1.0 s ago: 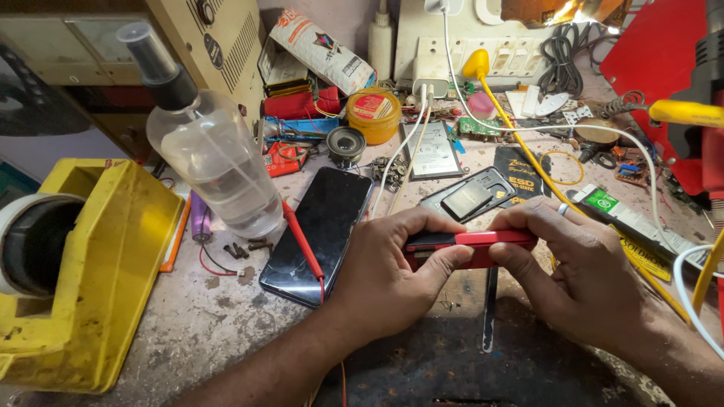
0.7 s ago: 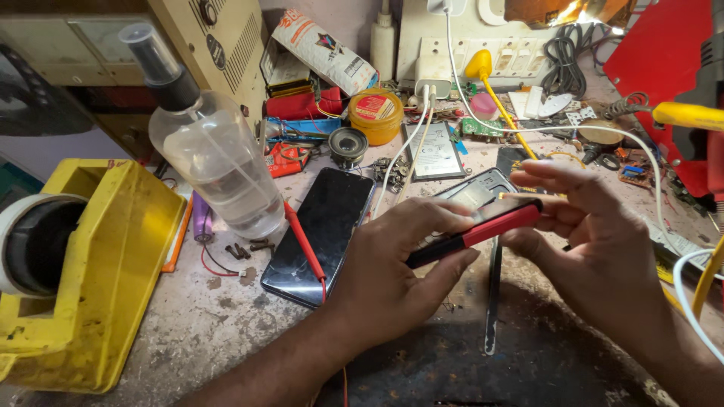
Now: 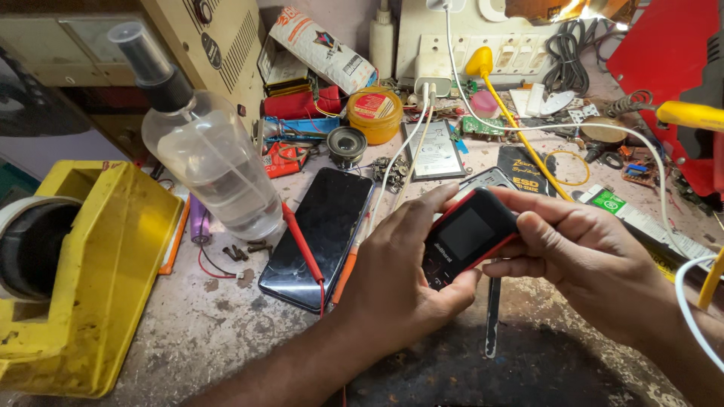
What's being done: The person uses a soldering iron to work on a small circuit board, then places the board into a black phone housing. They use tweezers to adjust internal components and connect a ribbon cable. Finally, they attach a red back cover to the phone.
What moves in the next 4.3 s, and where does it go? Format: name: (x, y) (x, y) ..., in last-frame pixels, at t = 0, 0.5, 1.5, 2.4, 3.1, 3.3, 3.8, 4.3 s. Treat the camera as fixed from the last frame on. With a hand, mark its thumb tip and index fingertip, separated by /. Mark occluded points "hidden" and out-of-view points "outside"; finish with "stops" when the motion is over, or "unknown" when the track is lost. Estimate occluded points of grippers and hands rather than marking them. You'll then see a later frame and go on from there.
red and black keypad phone: (466, 237) (470, 245) (478, 253) (467, 280) (469, 253) (470, 246) (459, 224) (454, 226)
left hand: (469, 272)/(451, 191) (476, 279)/(454, 193) (499, 291)/(486, 195) (476, 268)/(482, 252) (476, 267)/(467, 243) (473, 266)/(465, 252) (465, 247)/(433, 171) (469, 264)/(423, 159)
right hand: (530, 217)/(487, 197) (512, 221)/(486, 209) (502, 257)/(487, 209) (513, 250)/(490, 218) (499, 265)/(487, 233) (510, 250)/(491, 220) (501, 259)/(494, 212) (499, 287)/(491, 239)

